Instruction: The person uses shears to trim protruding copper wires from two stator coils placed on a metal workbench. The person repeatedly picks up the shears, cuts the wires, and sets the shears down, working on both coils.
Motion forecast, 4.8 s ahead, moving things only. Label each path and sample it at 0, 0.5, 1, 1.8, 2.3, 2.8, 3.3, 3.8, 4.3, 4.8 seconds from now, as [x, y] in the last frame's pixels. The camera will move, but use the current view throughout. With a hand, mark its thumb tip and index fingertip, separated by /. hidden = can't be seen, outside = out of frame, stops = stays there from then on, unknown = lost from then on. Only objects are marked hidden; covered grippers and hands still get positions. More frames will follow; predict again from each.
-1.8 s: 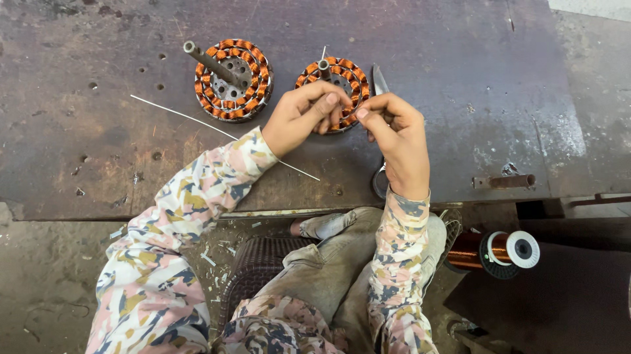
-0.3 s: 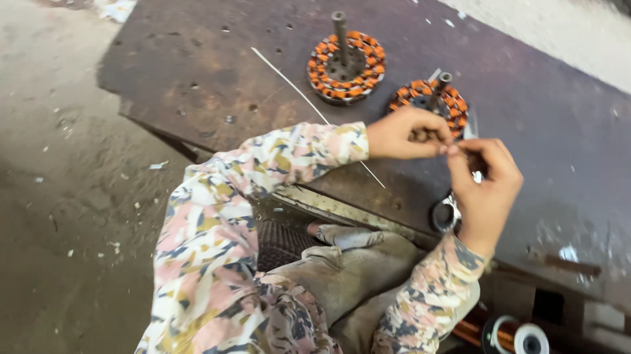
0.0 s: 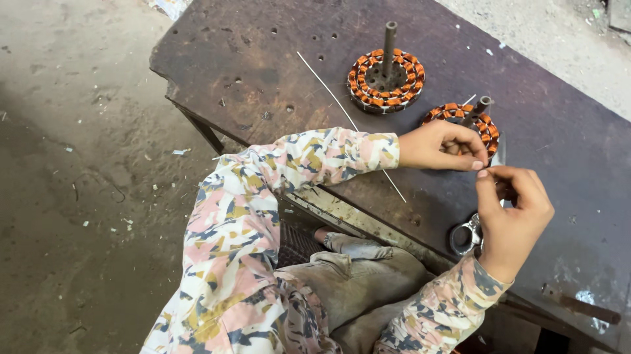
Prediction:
left hand: [473, 170]/[479, 166] [477, 159]/[487, 162] [482, 158]/[496, 153] [482, 161]/[494, 152] [484, 150]/[495, 143] [487, 133]/[494, 128] [456, 134]/[488, 130] [467, 142]/[472, 139] [474, 142]/[486, 140] [463, 97]/[464, 95]
right hand: [483, 171]/[488, 176] [485, 171]/[487, 172] [490, 171]/[493, 169] [488, 170]/[491, 171] [515, 176]/[520, 179] [511, 195]/[515, 199] [524, 195]/[535, 185] [480, 181]/[490, 168] [516, 180]/[511, 172] [545, 211]/[542, 204]

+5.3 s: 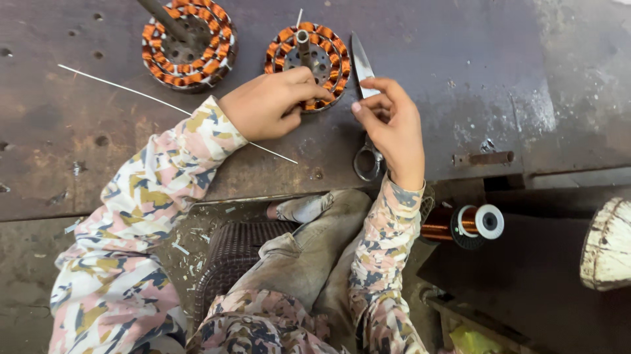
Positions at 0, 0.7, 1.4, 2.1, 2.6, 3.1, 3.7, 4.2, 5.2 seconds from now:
left hand: [295, 113]/[325, 97] [286, 113]/[321, 63] [288, 89]/[294, 80] [296, 71]/[294, 61] [300, 77]/[303, 61] [306, 85]/[308, 79] [310, 86]/[312, 83] [304, 75]/[307, 71] [302, 101]/[316, 83]
right hand: [358, 108]/[364, 88] [344, 94]/[344, 81] [346, 100]/[359, 66] [296, 78]/[294, 62] [320, 78]/[318, 74] [376, 100]/[368, 96] [322, 89]/[325, 63] [323, 82]/[310, 75] [352, 93]/[341, 96]

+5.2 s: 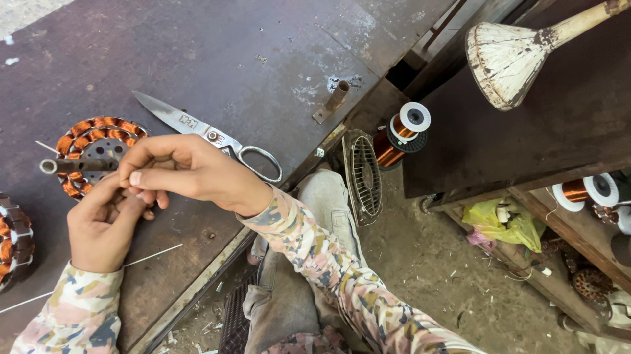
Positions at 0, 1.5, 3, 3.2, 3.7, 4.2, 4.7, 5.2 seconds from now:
left hand: [141, 196]/[138, 171] [147, 194]/[148, 183] [108, 179]/[110, 169] [142, 184]/[126, 153] [153, 176]/[145, 163] [151, 171]/[147, 158] [143, 168]/[142, 150] [150, 170]/[150, 157]
right hand: [137, 179]/[133, 189] [156, 182]/[137, 172] [143, 179]/[139, 188] [146, 176]/[141, 185] [145, 168]/[136, 176] [147, 171]/[138, 179] [146, 172]/[140, 181] [132, 173]/[124, 180]

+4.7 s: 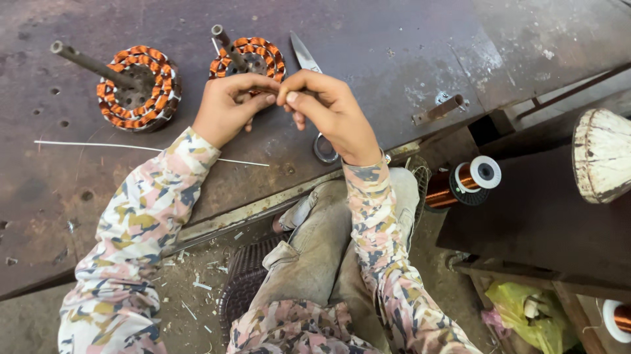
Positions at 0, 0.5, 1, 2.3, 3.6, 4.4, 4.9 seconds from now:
large steel shears: [314, 79] [314, 79] [314, 79] [333, 90] [342, 59] [345, 53] [340, 55]
left hand: [273, 99]/[278, 85] [275, 104]/[279, 94] [274, 93]/[282, 87] [251, 7]/[241, 4] outside/[249, 2] [254, 7]/[256, 17] [251, 4]/[255, 13]
right hand: [292, 98]/[284, 103] [286, 93]/[277, 95] [350, 82]/[339, 84] [335, 139]/[345, 118] [343, 117]/[386, 101] [349, 109]/[395, 90] [345, 115]/[391, 101]

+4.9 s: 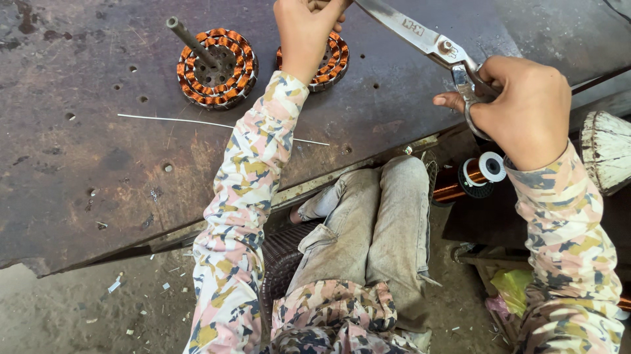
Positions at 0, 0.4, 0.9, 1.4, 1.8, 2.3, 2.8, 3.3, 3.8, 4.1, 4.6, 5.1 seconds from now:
large steel shears: [445, 47] [444, 54] [443, 58] [444, 59] [448, 59] [449, 62] [416, 75] [416, 67] [417, 79] [424, 93] [419, 114] [418, 115]
left hand: outside/[342, 2] outside/[343, 1] outside/[341, 2] outside/[344, 0] outside/[347, 0] outside outside outside outside [368, 8]/[360, 12] [370, 23]/[366, 21] [366, 26]/[363, 24]
right hand: [438, 104]/[491, 92] [440, 104]/[488, 103] [434, 118]/[488, 104] [436, 111]/[486, 111] [434, 112]/[486, 100] [434, 113]/[484, 109] [416, 99]/[417, 121] [404, 88]/[397, 112] [391, 105]/[394, 123] [393, 111]/[393, 116] [386, 118]/[394, 118] [385, 118]/[395, 118]

